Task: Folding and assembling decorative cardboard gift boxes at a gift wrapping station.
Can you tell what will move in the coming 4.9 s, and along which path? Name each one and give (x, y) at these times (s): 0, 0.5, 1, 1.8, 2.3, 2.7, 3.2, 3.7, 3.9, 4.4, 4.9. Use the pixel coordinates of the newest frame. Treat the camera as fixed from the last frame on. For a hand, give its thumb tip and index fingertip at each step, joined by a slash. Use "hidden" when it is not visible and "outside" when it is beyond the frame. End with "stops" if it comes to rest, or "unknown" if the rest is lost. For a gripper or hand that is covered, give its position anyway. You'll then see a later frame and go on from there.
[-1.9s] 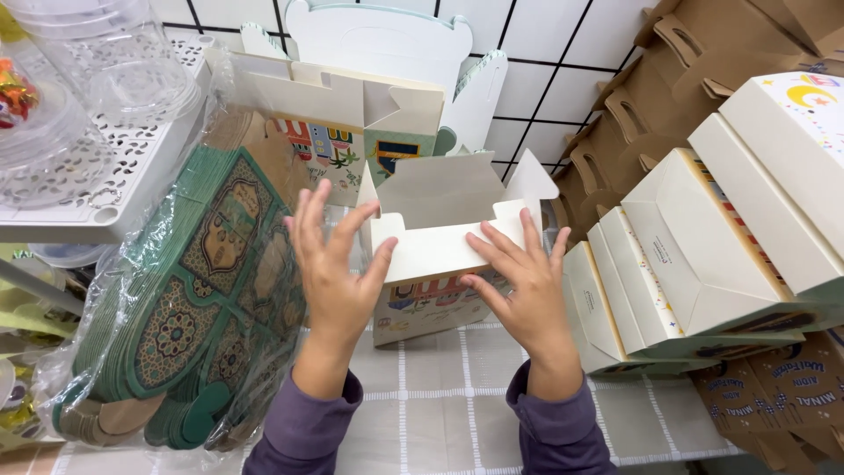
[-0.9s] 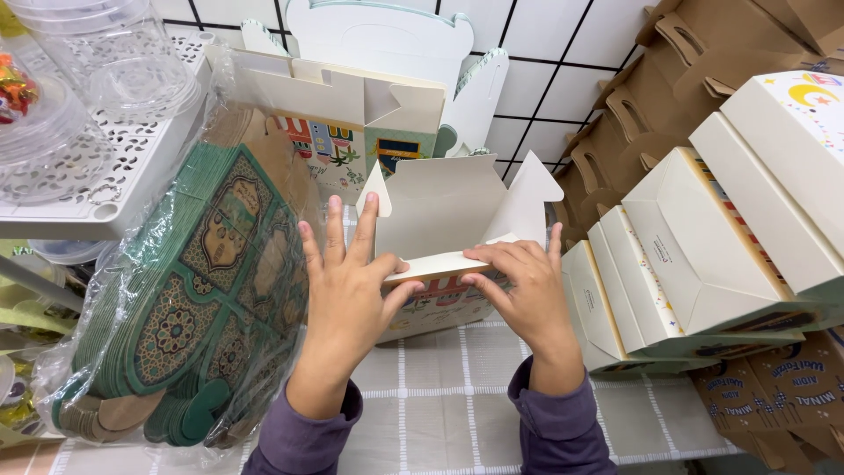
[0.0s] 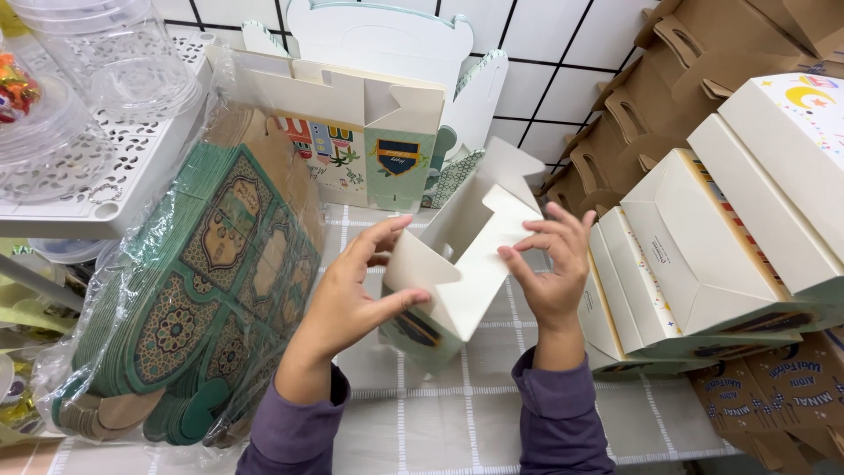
white and green illustrated gift box: (455, 264) (441, 251) (471, 239) (457, 249) (453, 246) (453, 246) (462, 247) (471, 251) (474, 241) (476, 235) (478, 263)
left hand: (427, 297)/(408, 220) (454, 303)/(436, 297) (440, 284)/(380, 226) (424, 295)/(361, 183) (428, 289)/(385, 209) (430, 287)/(381, 196) (431, 286)/(386, 209) (434, 302)/(395, 225) (430, 307)/(393, 237) (423, 289)/(399, 244) (436, 323)/(418, 264)
right hand: (501, 249)/(518, 253) (507, 292)/(510, 267) (581, 249)/(569, 248) (599, 246)/(587, 225) (453, 269)/(455, 235) (441, 275)/(453, 238) (467, 261)/(507, 205) (503, 257)/(540, 209) (540, 253)/(566, 208) (554, 248)/(523, 257) (503, 300)/(491, 236)

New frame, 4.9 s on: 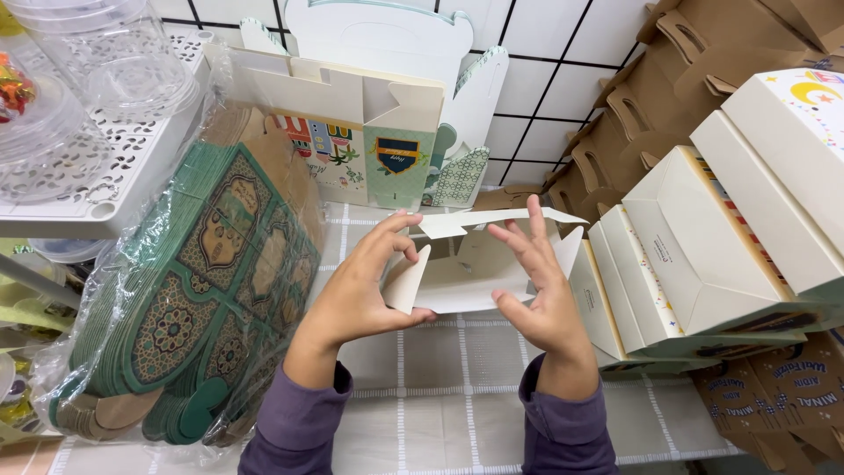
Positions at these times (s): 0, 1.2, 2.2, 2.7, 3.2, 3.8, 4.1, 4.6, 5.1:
white and green illustrated gift box: (477, 261) (464, 244) (441, 219) (435, 228) (441, 235) (446, 239) (439, 238) (434, 238) (478, 232)
left hand: (435, 322)/(417, 262) (423, 261)/(382, 239) (402, 240)/(367, 181) (367, 241)/(370, 183) (408, 279)/(373, 192) (404, 271)/(391, 202) (403, 247)/(376, 191) (379, 249)/(342, 177) (412, 280)/(371, 189)
right hand: (503, 299)/(491, 234) (523, 303)/(515, 266) (501, 272)/(522, 197) (505, 233)/(524, 199) (523, 227)/(524, 200) (494, 261)/(511, 208) (482, 290)/(499, 212) (497, 253)/(510, 203) (535, 258)/(569, 204)

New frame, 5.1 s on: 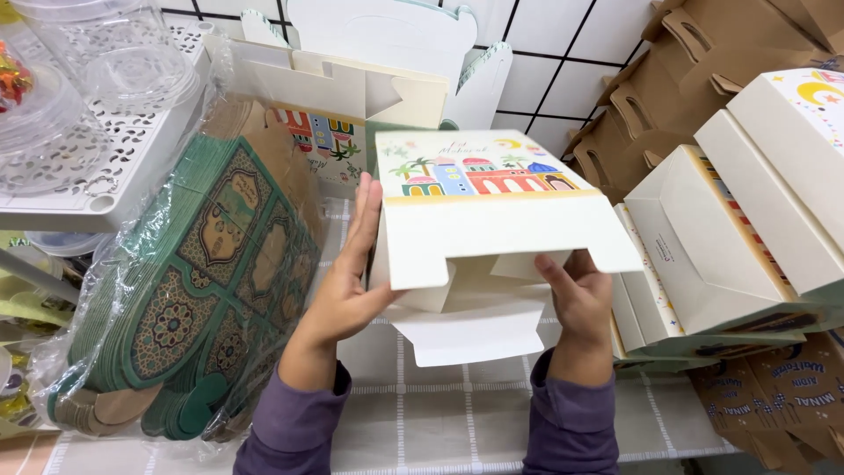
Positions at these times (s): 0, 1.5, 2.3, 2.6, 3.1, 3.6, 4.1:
white and green illustrated gift box: (481, 231) (466, 198) (461, 238) (442, 230) (470, 229) (450, 261) (484, 263)
left hand: (415, 278)/(374, 186) (401, 243)/(355, 176) (442, 287)/(391, 203) (432, 252)/(375, 187) (443, 253)/(400, 194) (370, 203)/(340, 218) (386, 217)/(387, 198)
right hand: (537, 257)/(572, 203) (546, 260)/(577, 190) (510, 297)/(532, 186) (466, 270)/(501, 199) (446, 258)/(481, 200) (481, 251)/(497, 219) (473, 268)/(490, 217)

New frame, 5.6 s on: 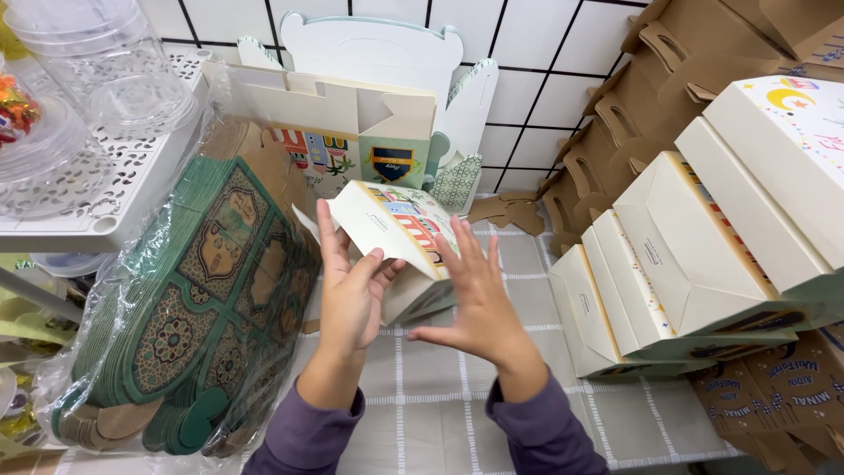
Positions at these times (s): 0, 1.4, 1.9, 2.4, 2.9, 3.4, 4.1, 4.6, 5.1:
white and green illustrated gift box: (400, 248) (421, 240) (432, 239) (460, 243) (484, 251) (476, 253) (485, 258) (478, 255) (473, 257)
left hand: (379, 252)/(323, 202) (407, 282)/(398, 246) (380, 257)/(347, 232) (383, 249)/(335, 201) (406, 291)/(379, 210) (402, 271)/(372, 224) (455, 293)/(441, 233) (417, 284)/(404, 209) (414, 277)/(395, 214)
right hand: (405, 340)/(435, 236) (472, 286)/(473, 242) (486, 265)/(486, 245) (527, 253)/(550, 215) (548, 266)/(596, 222) (531, 250)/(589, 216) (521, 246)/(536, 203) (515, 246)/(547, 194) (507, 247)/(545, 195)

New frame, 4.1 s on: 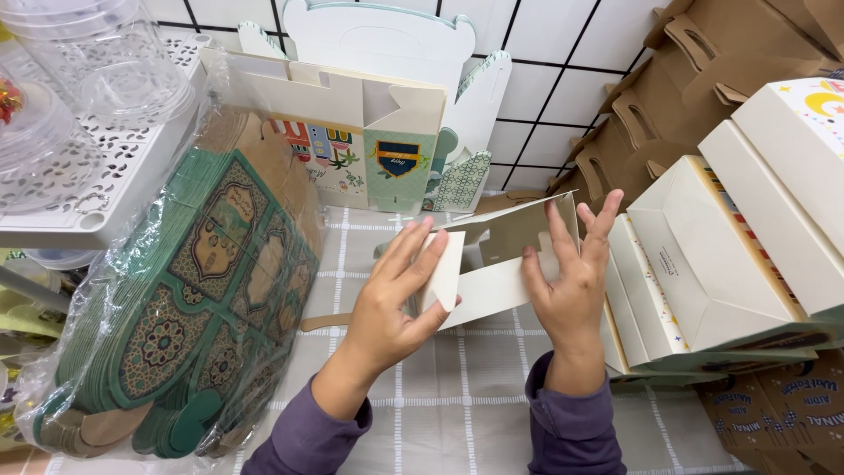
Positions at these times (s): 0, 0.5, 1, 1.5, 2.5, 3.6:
white and green illustrated gift box: (491, 261) (484, 258) (479, 259) (485, 259) (483, 258) (448, 236)
left hand: (459, 298)/(446, 235) (419, 287)/(407, 207) (416, 279)/(399, 213) (441, 287)/(431, 256) (444, 301)/(434, 282) (407, 265)/(400, 227)
right hand: (529, 249)/(547, 205) (523, 249)/(558, 196) (514, 250)/(557, 197) (516, 247)/(560, 194) (523, 252)/(534, 202) (504, 258)/(526, 211)

